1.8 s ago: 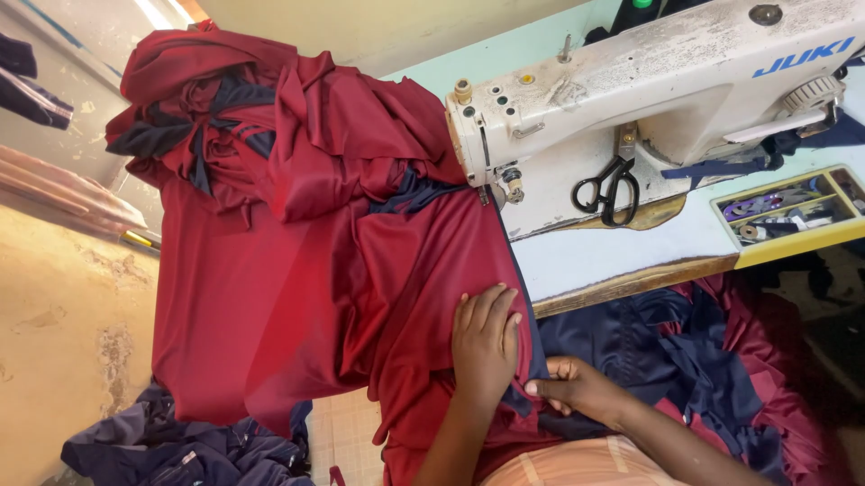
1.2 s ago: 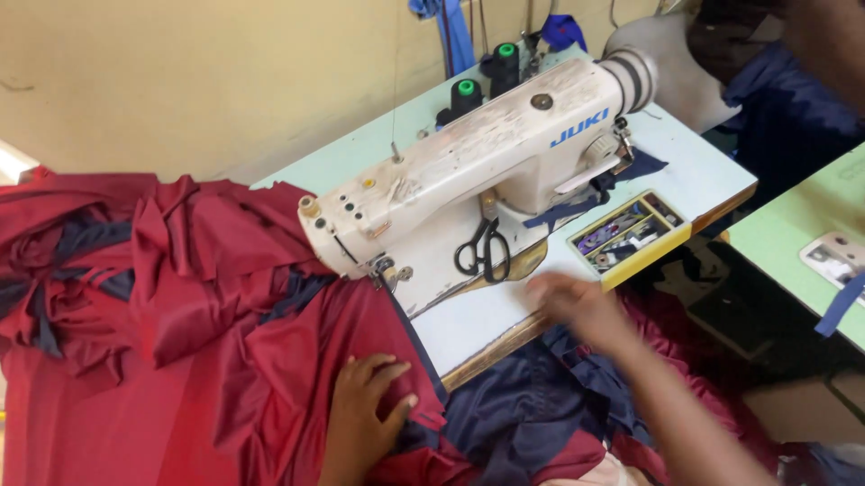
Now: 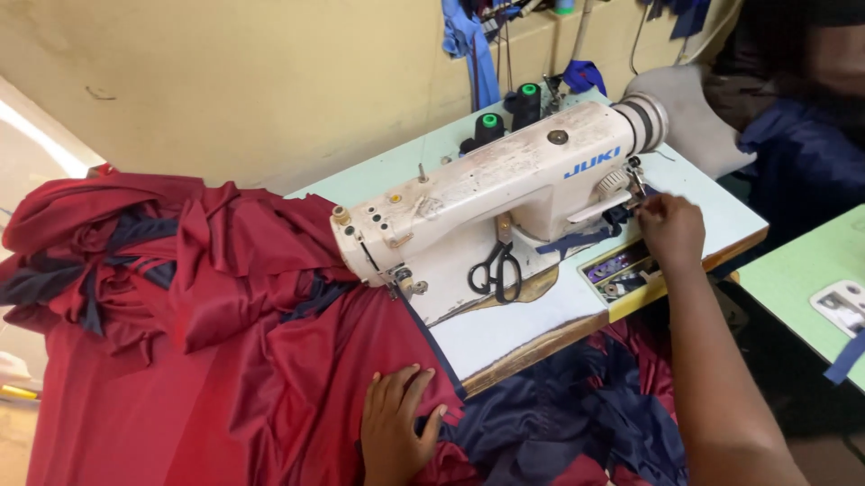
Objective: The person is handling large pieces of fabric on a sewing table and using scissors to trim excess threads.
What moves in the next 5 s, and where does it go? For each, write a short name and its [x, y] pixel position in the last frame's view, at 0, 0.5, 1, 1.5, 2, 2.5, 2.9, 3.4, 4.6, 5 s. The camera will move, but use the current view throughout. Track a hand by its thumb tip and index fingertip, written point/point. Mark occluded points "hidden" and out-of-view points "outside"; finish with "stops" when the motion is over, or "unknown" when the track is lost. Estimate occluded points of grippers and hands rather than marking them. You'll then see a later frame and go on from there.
red and navy garment: [351, 385] [362, 384] [360, 382] [358, 368] [355, 361] [355, 358] [357, 366] [360, 365] [362, 390] [369, 408]
right hand: [638, 215]/[643, 210] [638, 228]/[631, 209] [629, 189]/[625, 183] [627, 181]/[624, 179] [626, 187]/[622, 182] [610, 169]/[634, 180] [618, 169]/[626, 167] [621, 168]/[628, 162] [629, 205]/[654, 179] [649, 224]/[647, 206]

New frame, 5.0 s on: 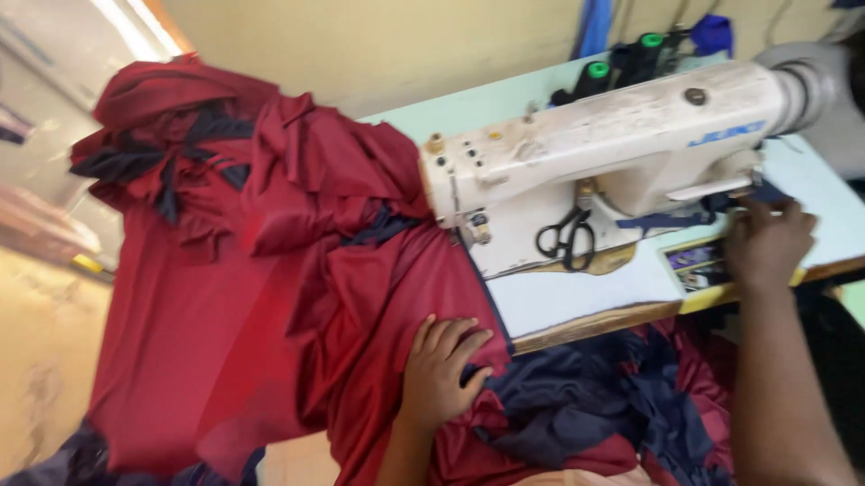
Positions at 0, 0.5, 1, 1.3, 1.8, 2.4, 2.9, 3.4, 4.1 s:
red and navy garment: [412, 344] [415, 326] [414, 367] [406, 371] [416, 359] [409, 352] [412, 346] [409, 347] [409, 326]
left hand: [491, 368]/[488, 334] [491, 351]/[491, 329] [459, 337]/[465, 329] [437, 344]/[432, 349] [472, 352]/[473, 351] [449, 327]/[456, 318] [483, 349]/[473, 348] [495, 348]/[478, 314] [471, 278]/[452, 251]
right hand: [742, 215]/[746, 194] [734, 216]/[723, 196] [553, 300]/[545, 299] [460, 390]/[470, 372] [484, 400]/[490, 395] [497, 411]/[491, 407] [479, 401]/[492, 413] [540, 287]/[540, 252] [664, 205]/[671, 183]

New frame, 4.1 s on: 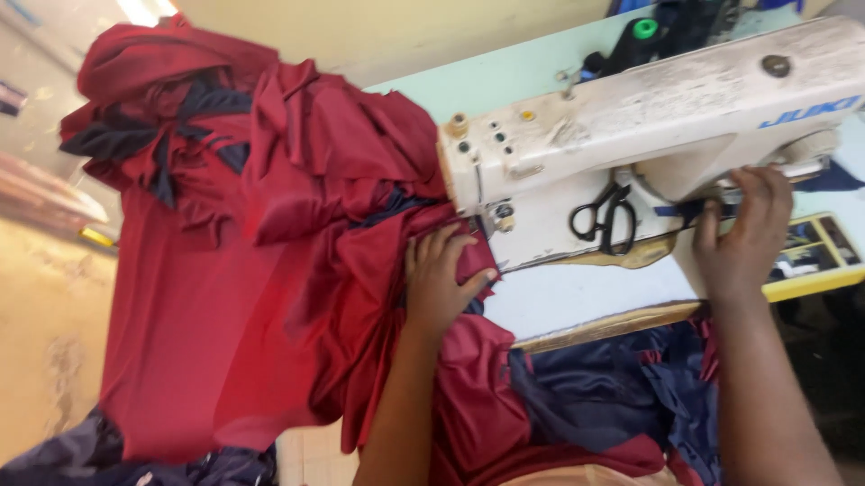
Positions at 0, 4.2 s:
right hand: [722, 200]/[733, 176] [600, 250]/[609, 235]

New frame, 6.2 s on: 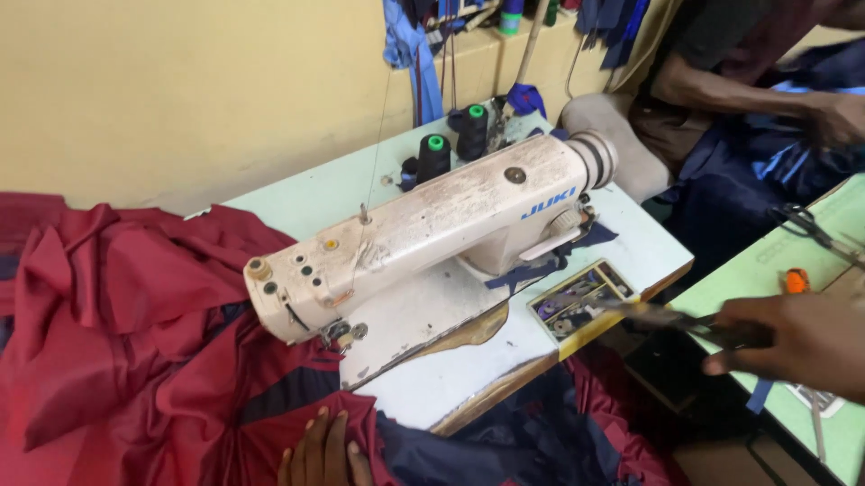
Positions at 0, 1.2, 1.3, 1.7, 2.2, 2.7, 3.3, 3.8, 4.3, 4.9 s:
red and navy garment: [291, 425] outside outside outside outside outside outside outside outside outside
black-handled scissors: [676, 321] [487, 309] stops
left hand: [347, 442]/[343, 418] [285, 463]/[288, 428] [269, 472]/[275, 442] [239, 458]/[214, 437] [124, 419]/[117, 414] outside outside outside outside [347, 485]/[340, 483]

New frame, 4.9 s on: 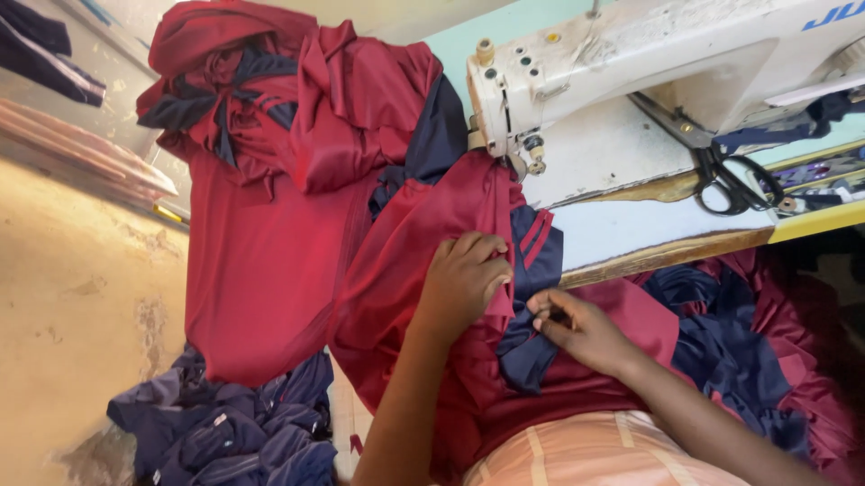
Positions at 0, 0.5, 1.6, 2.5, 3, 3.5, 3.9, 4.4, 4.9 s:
red and navy garment: [439, 290] [433, 283] [446, 284] [432, 270] [418, 281] [431, 280] [428, 278] [441, 270] [439, 276]
left hand: [512, 276]/[505, 276] [513, 251]/[516, 252] [516, 240]/[513, 234] [528, 229]/[513, 195] [523, 232]/[510, 204] [523, 220]/[506, 186] [523, 206]/[507, 168] [522, 214]/[512, 181] [462, 225]/[455, 223]
right hand: [536, 325]/[528, 310] [532, 314]/[528, 266] [551, 297]/[544, 311] [528, 208]/[528, 187] [427, 227]/[440, 175] [554, 187]/[548, 174] [777, 114]/[777, 102] [734, 137]/[728, 114] [471, 227]/[476, 225]

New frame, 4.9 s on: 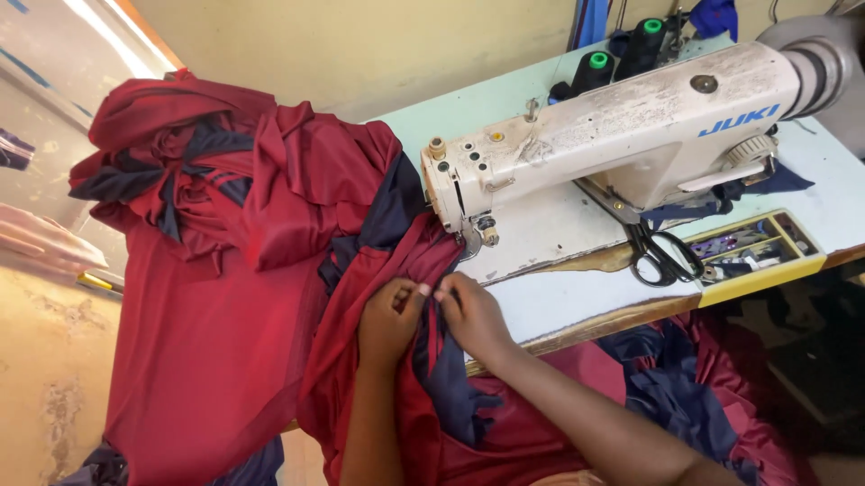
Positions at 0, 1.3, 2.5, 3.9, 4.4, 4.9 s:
red and navy garment: [406, 344] [419, 361] [423, 365] [396, 304] [404, 301] [396, 294]
left hand: [427, 290]/[420, 289] [387, 367]/[395, 358] [522, 448]/[512, 458] [468, 248]/[442, 195] [478, 269]/[450, 214] [448, 322]/[406, 293]
right hand: [436, 293]/[441, 291] [542, 368]/[524, 363] [515, 416]/[513, 426] [684, 203]/[690, 175] [681, 208]/[684, 180] [596, 249]/[592, 238]

